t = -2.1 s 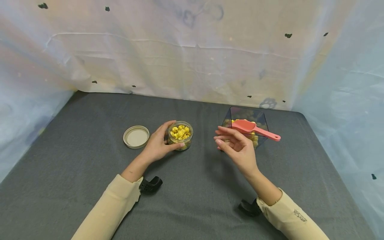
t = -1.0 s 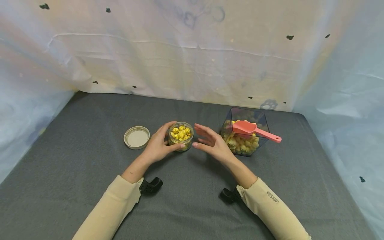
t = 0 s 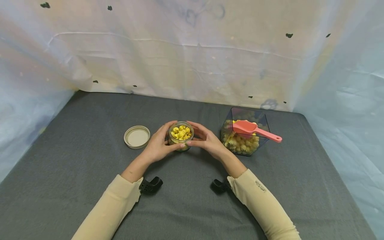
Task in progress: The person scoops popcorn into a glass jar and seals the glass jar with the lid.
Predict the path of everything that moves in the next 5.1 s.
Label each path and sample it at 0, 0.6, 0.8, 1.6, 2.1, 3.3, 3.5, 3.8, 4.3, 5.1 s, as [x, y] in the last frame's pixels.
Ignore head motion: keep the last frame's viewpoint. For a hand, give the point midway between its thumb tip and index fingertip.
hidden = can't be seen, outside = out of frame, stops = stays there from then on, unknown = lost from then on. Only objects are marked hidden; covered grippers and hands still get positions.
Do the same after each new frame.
beige round jar lid: [137, 137] [137, 137] [137, 137] [137, 137] [137, 137] [137, 136] [138, 135] [143, 131] [151, 128] [154, 127]
left hand: [178, 133] [177, 132] [176, 133] [159, 133] [146, 131] [132, 137] [133, 137] [138, 132] [147, 129] [150, 127]

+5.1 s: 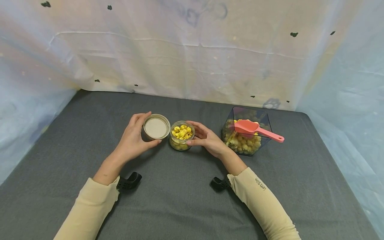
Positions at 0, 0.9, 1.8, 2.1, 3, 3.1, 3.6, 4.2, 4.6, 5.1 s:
beige round jar lid: [156, 127] [159, 124] [163, 122] [165, 122] [173, 122] [174, 123] [178, 125] [180, 127] [181, 128] [182, 129]
left hand: [152, 127] [158, 124] [160, 122] [162, 122] [169, 124] [170, 124] [174, 126] [177, 127] stops

